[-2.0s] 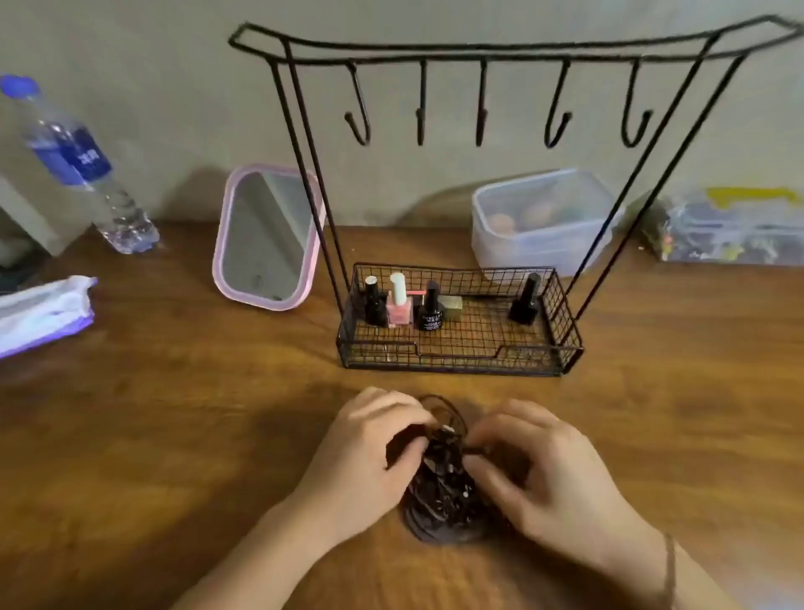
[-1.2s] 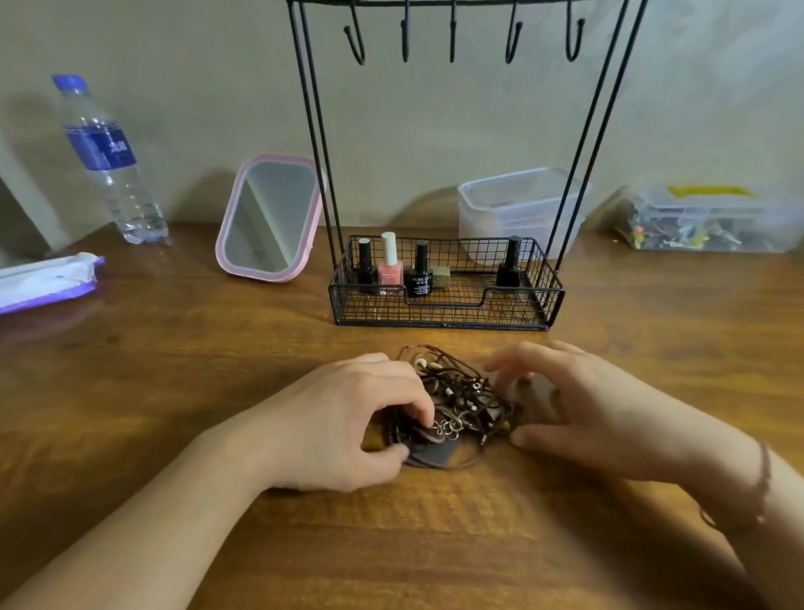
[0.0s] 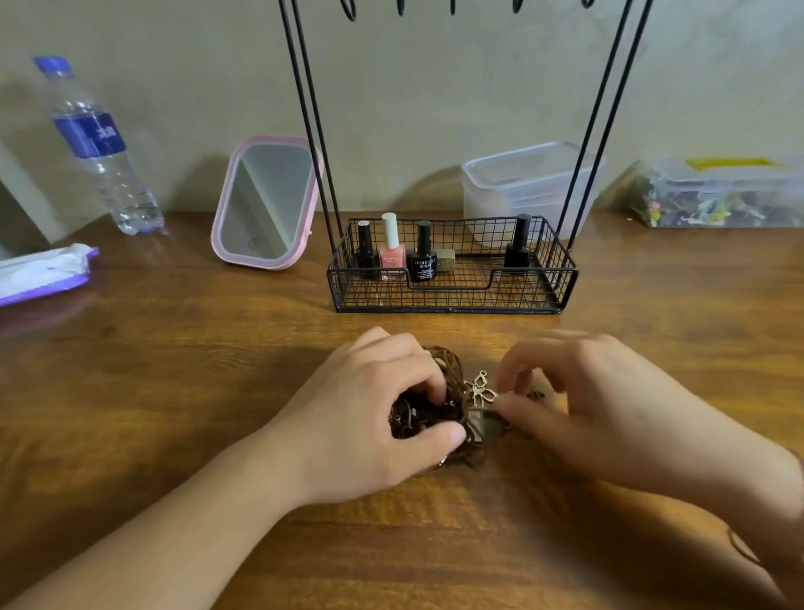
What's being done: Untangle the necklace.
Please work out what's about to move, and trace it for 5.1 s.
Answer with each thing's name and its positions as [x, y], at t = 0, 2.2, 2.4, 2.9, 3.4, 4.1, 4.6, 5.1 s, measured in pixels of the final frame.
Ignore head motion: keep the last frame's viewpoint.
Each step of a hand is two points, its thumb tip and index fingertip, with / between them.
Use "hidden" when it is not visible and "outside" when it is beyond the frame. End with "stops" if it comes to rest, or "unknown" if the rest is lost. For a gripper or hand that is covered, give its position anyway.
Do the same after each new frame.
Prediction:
tangled bunch of cord necklaces with pendants: [437, 409] [463, 401] [437, 380] [396, 389] [366, 368] [366, 362] [394, 381] [401, 387]
left hand: [461, 432]/[442, 414] [446, 419]/[468, 392] [407, 393]/[408, 396] [381, 340]/[372, 380] [357, 324]/[354, 328] [368, 326]/[377, 325] [389, 389]/[427, 341] [397, 389]/[436, 342]

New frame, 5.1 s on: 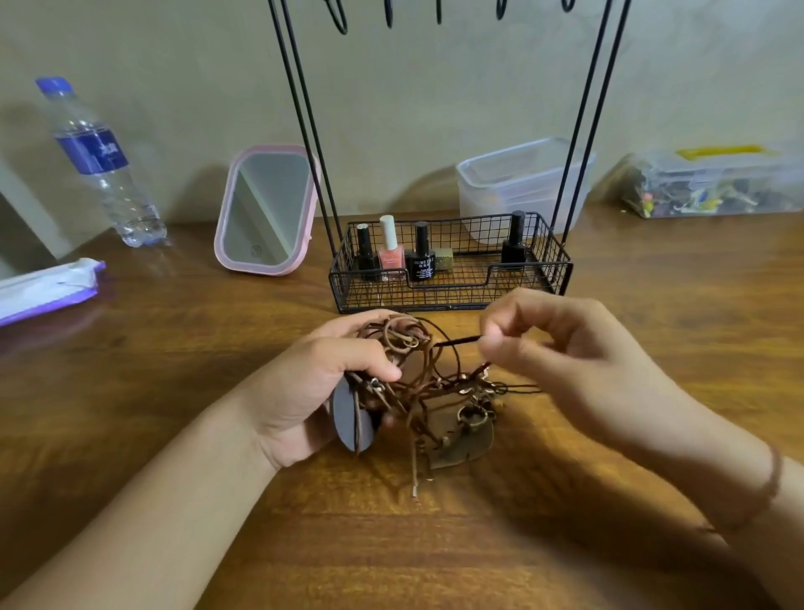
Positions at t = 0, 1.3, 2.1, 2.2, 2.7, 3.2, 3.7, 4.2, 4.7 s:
tangled bunch of cord necklaces with pendants: [404, 381] [454, 395] [460, 425] [465, 410] [432, 395] [399, 393] [408, 384] stops
left hand: [401, 383]/[436, 337] [501, 403]/[487, 361] [470, 382]/[463, 373] [465, 383]/[452, 380] [344, 341]/[335, 351] [375, 301]/[346, 344] [409, 385]/[411, 360] [425, 379]/[424, 378] [402, 330]/[408, 341]
right hand: [480, 350]/[485, 364] [548, 269]/[524, 264] [509, 374]/[527, 394] [524, 328]/[544, 357] [571, 279]/[541, 301] [584, 268]/[611, 313] [567, 316]/[591, 338] [525, 397]/[526, 391] [489, 383]/[495, 376]

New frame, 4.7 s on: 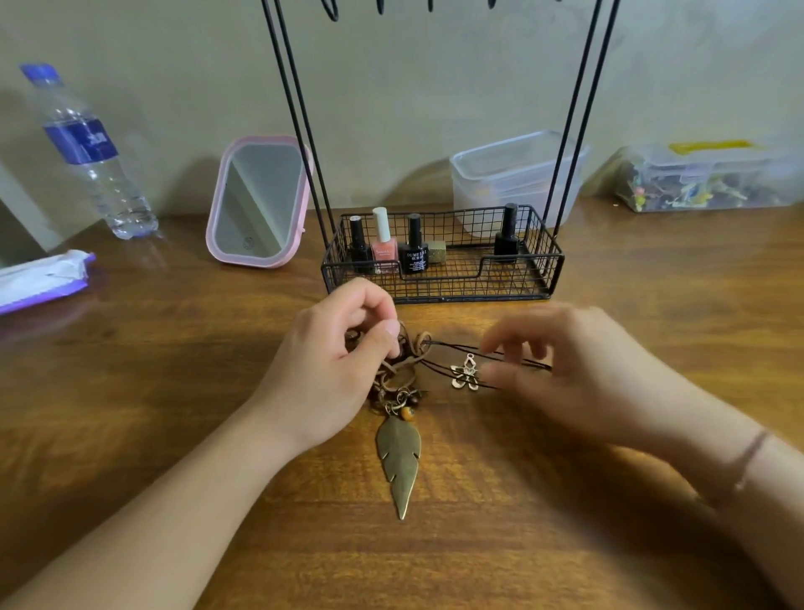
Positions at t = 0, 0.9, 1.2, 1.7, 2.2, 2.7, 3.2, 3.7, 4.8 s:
tangled bunch of cord necklaces with pendants: [400, 371] [398, 384] [388, 387] [367, 389] [315, 388] [315, 387] [387, 403] [389, 390] [396, 397]
left hand: [394, 321]/[399, 331] [387, 301]/[389, 310] [363, 292]/[367, 302] [344, 310]/[347, 319] [496, 390]/[498, 394] [492, 359]/[498, 388] [419, 312]/[408, 350] [352, 287]/[339, 328] [369, 362]/[358, 386]
right hand: [479, 373]/[485, 366] [478, 334]/[486, 365] [592, 306]/[592, 334] [683, 284]/[642, 275] [562, 277]/[522, 291] [534, 279]/[501, 298] [477, 325]/[479, 360] [492, 316]/[479, 342] [456, 367]/[464, 294]

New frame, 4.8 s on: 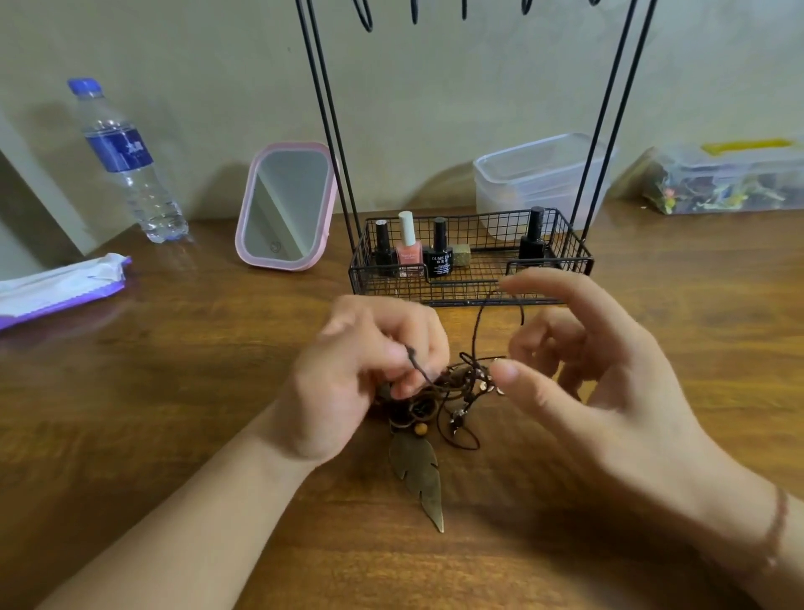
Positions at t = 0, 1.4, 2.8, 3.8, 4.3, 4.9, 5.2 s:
tangled bunch of cord necklaces with pendants: [433, 400] [470, 424] [457, 409] [424, 399] [439, 383] [439, 393] [436, 386]
left hand: [408, 365]/[396, 388] [503, 431]/[481, 418] [474, 342]/[486, 321] [404, 312]/[406, 286] [467, 389]/[444, 358] [446, 357]/[443, 378] [437, 343]/[441, 366]
right hand: [494, 371]/[500, 298] [566, 314]/[549, 322] [534, 330]/[551, 281] [628, 254]/[600, 282] [781, 153]/[721, 243] [523, 410]/[526, 376] [502, 379]/[501, 373]

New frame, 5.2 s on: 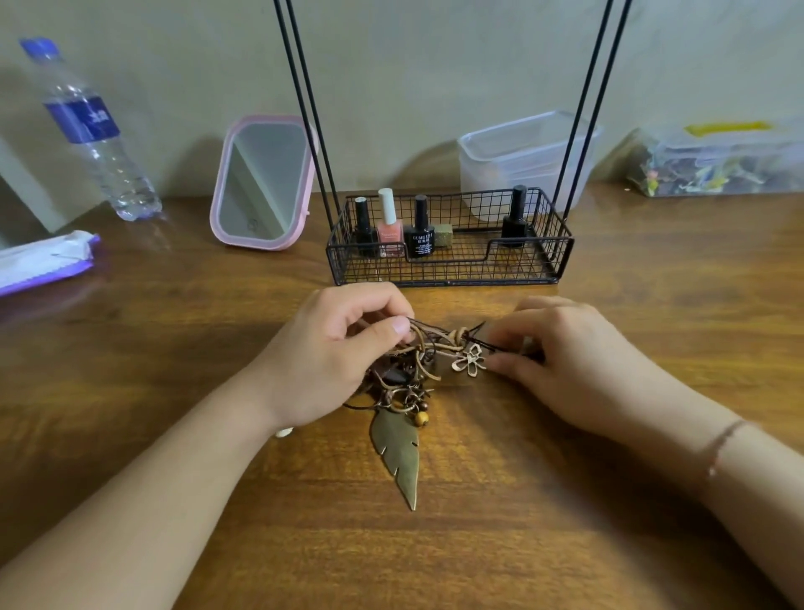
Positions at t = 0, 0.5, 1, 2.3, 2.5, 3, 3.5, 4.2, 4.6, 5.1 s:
tangled bunch of cord necklaces with pendants: [412, 365] [400, 342] [395, 306] [442, 360] [420, 362] [435, 355] [438, 352] [438, 362] [429, 360] [448, 370]
left hand: [411, 320]/[416, 344] [331, 280]/[313, 320] [309, 293]/[268, 309] [479, 353]/[472, 385] [423, 352]/[471, 297] [430, 331]/[470, 281] [437, 312]/[471, 278] [454, 334]/[470, 290] [465, 350]/[448, 337] [446, 327]/[437, 334]
right hand: [479, 358]/[478, 352] [567, 279]/[578, 321] [664, 237]/[707, 257] [553, 254]/[646, 293] [536, 259]/[612, 307] [480, 326]/[467, 302] [487, 324]/[482, 336] [476, 331]/[472, 367] [476, 339]/[459, 371] [460, 337]/[447, 344]

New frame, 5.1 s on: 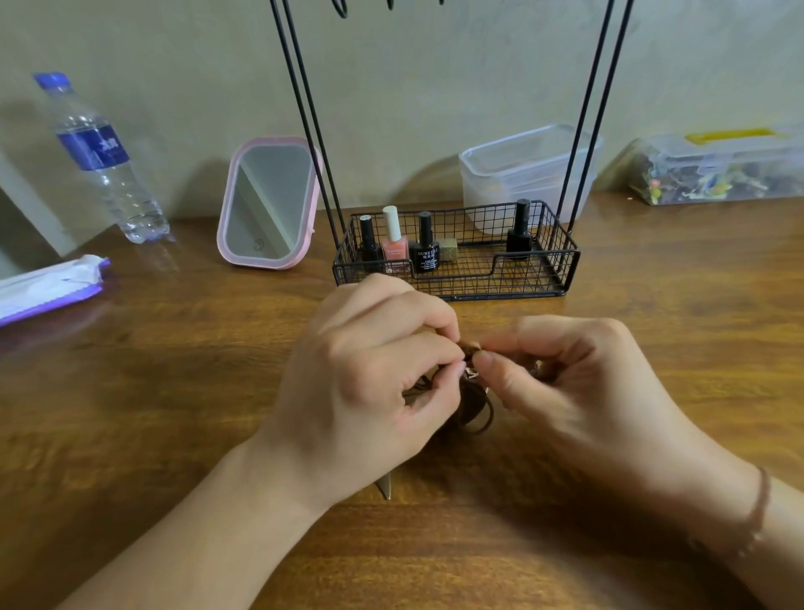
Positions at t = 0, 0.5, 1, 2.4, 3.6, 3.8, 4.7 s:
tangled bunch of cord necklaces with pendants: [460, 390] [463, 380] [450, 379] [436, 380] [443, 385] [447, 386] [451, 376]
left hand: [457, 347]/[447, 354] [452, 334]/[453, 346] [453, 317]/[457, 318] [431, 315]/[431, 318] [443, 337]/[464, 324] [450, 340]/[471, 330] [475, 385]/[471, 386]
right hand: [471, 357]/[457, 364] [490, 355]/[487, 377] [463, 366]/[470, 362] [514, 373]/[516, 375] [514, 338]/[525, 381] [514, 338]/[509, 375] [528, 310]/[509, 334]

